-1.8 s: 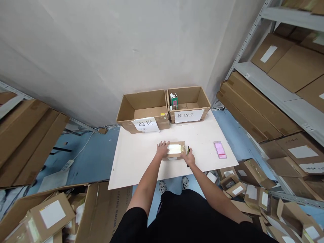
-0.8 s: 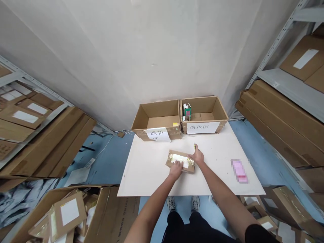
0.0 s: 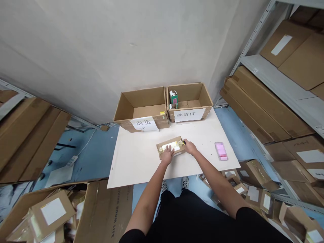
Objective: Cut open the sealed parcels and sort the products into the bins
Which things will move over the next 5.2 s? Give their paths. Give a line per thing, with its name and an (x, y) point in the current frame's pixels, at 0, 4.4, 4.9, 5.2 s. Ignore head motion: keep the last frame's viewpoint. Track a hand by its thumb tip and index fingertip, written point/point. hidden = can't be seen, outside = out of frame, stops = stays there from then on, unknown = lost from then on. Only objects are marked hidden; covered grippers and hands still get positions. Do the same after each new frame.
taped cardboard parcel: (170, 147) (163, 154) (161, 154) (150, 153)
yellow and black utility knife: (184, 143) (197, 154) stops
left hand: (173, 153)/(175, 150) (147, 151)/(149, 143) (147, 171)/(152, 156) (143, 162)/(143, 155)
right hand: (185, 146)/(183, 142) (171, 156)/(177, 149) (172, 154)/(174, 152) unknown

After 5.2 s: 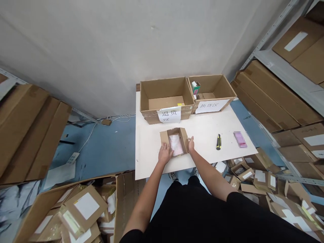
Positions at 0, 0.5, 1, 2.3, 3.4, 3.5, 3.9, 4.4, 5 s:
taped cardboard parcel: (175, 142) (173, 141) (172, 142) (165, 143) (158, 143) stops
translucent white wrapping: (176, 144) (176, 144) (169, 141) (185, 138) (195, 135) (195, 135) (192, 135) (203, 138) (197, 137)
left hand: (173, 151)/(171, 145) (172, 155)/(174, 157) (169, 157)/(170, 158) (154, 156)/(157, 154) (181, 151)/(180, 142) (181, 151)/(180, 143) (182, 154)/(181, 145) (182, 149)/(182, 145) (191, 141)/(189, 139)

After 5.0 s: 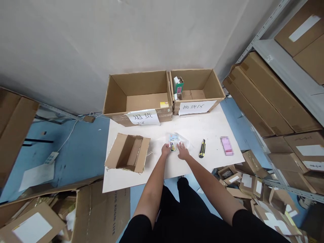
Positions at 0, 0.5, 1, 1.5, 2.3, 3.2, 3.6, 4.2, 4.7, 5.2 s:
taped cardboard parcel: (129, 153) (129, 153) (129, 153) (129, 153) (129, 153) (129, 153) (129, 153) (139, 154) (168, 147) (307, 201)
translucent white wrapping: (181, 142) (180, 148) (180, 148) (180, 148) (180, 148) (175, 145) (172, 150) (141, 151) (168, 142) (277, 181)
flat pink illustrated product pack: (173, 143) (170, 134) (172, 122) (166, 120) (160, 103) stops
left hand: (171, 148)/(170, 147) (168, 145)/(164, 138) (180, 137)/(176, 125) (158, 133)/(154, 121) (147, 109)/(143, 99) (172, 157)/(168, 148) (168, 160)/(171, 154) (128, 172)/(132, 169) (160, 169)/(165, 168) (281, 201)/(280, 203)
right hand: (180, 156)/(178, 144) (180, 142)/(179, 134) (177, 142)/(173, 136) (174, 133)/(174, 122) (160, 107)/(164, 104) (183, 157)/(184, 149) (174, 153)/(174, 152) (133, 163)/(133, 160) (174, 170)/(173, 164) (291, 219)/(285, 213)

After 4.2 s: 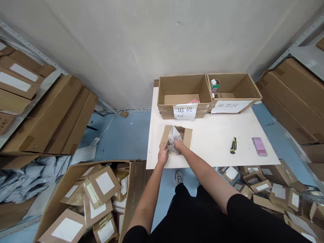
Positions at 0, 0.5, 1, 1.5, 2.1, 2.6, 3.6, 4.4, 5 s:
taped cardboard parcel: (177, 139) (208, 133) outside outside hidden hidden hidden hidden hidden
translucent white wrapping: (174, 140) (201, 133) (321, 182) hidden hidden hidden hidden hidden hidden
small taped parcel with white label: hidden hidden hidden hidden hidden (99, 193) (115, 183) (193, 145) (204, 140)
left hand: (168, 152)/(171, 150) (201, 150)/(206, 150) outside outside (177, 162)/(180, 153) (114, 199)/(102, 197) (123, 197)/(119, 189) (188, 162)/(189, 151) (204, 150)/(201, 140)
right hand: (173, 145)/(173, 143) (211, 154)/(211, 149) outside outside (185, 153)/(182, 144) (112, 191)/(100, 187) (117, 175)/(112, 168) (190, 150)/(191, 138) (220, 143)/(223, 135)

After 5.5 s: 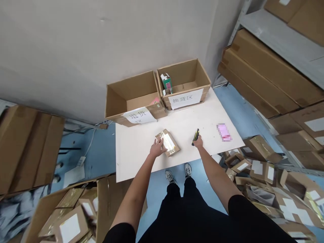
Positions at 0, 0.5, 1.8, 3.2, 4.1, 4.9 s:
yellow and black utility knife: (195, 137) (172, 135) (182, 150) (182, 142) (189, 144) (185, 137)
left hand: (166, 150)/(163, 138) (168, 152)/(164, 138) (170, 150)/(164, 138) (174, 150)/(173, 142) (170, 144)/(170, 138) (171, 149)/(175, 141)
right hand: (193, 141)/(197, 135) (172, 140)/(173, 133) (182, 154)/(180, 146) (183, 150)/(181, 140) (186, 149)/(190, 141) (179, 144)/(185, 133)

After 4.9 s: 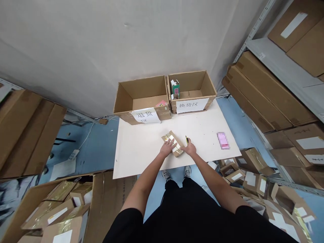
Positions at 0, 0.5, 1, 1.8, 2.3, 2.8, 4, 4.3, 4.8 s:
yellow and black utility knife: (187, 140) (189, 141) (187, 144) (189, 145) (185, 139) (170, 143) (152, 140) (153, 141) (153, 142)
small taped parcel with white label: (173, 144) (173, 145) (173, 145) (176, 145) (176, 145) (160, 145) (154, 146) stops
left hand: (173, 151)/(177, 144) (178, 151)/(176, 144) (179, 151)/(176, 144) (175, 148)/(171, 140) (173, 150)/(168, 146) (157, 151)/(156, 146) (158, 153)/(151, 141) stops
right hand: (181, 147)/(188, 137) (191, 144)/(190, 137) (189, 148)/(187, 142) (184, 148)/(192, 142) (184, 137)/(183, 140) (167, 140)/(166, 143) (153, 143)/(151, 137) stops

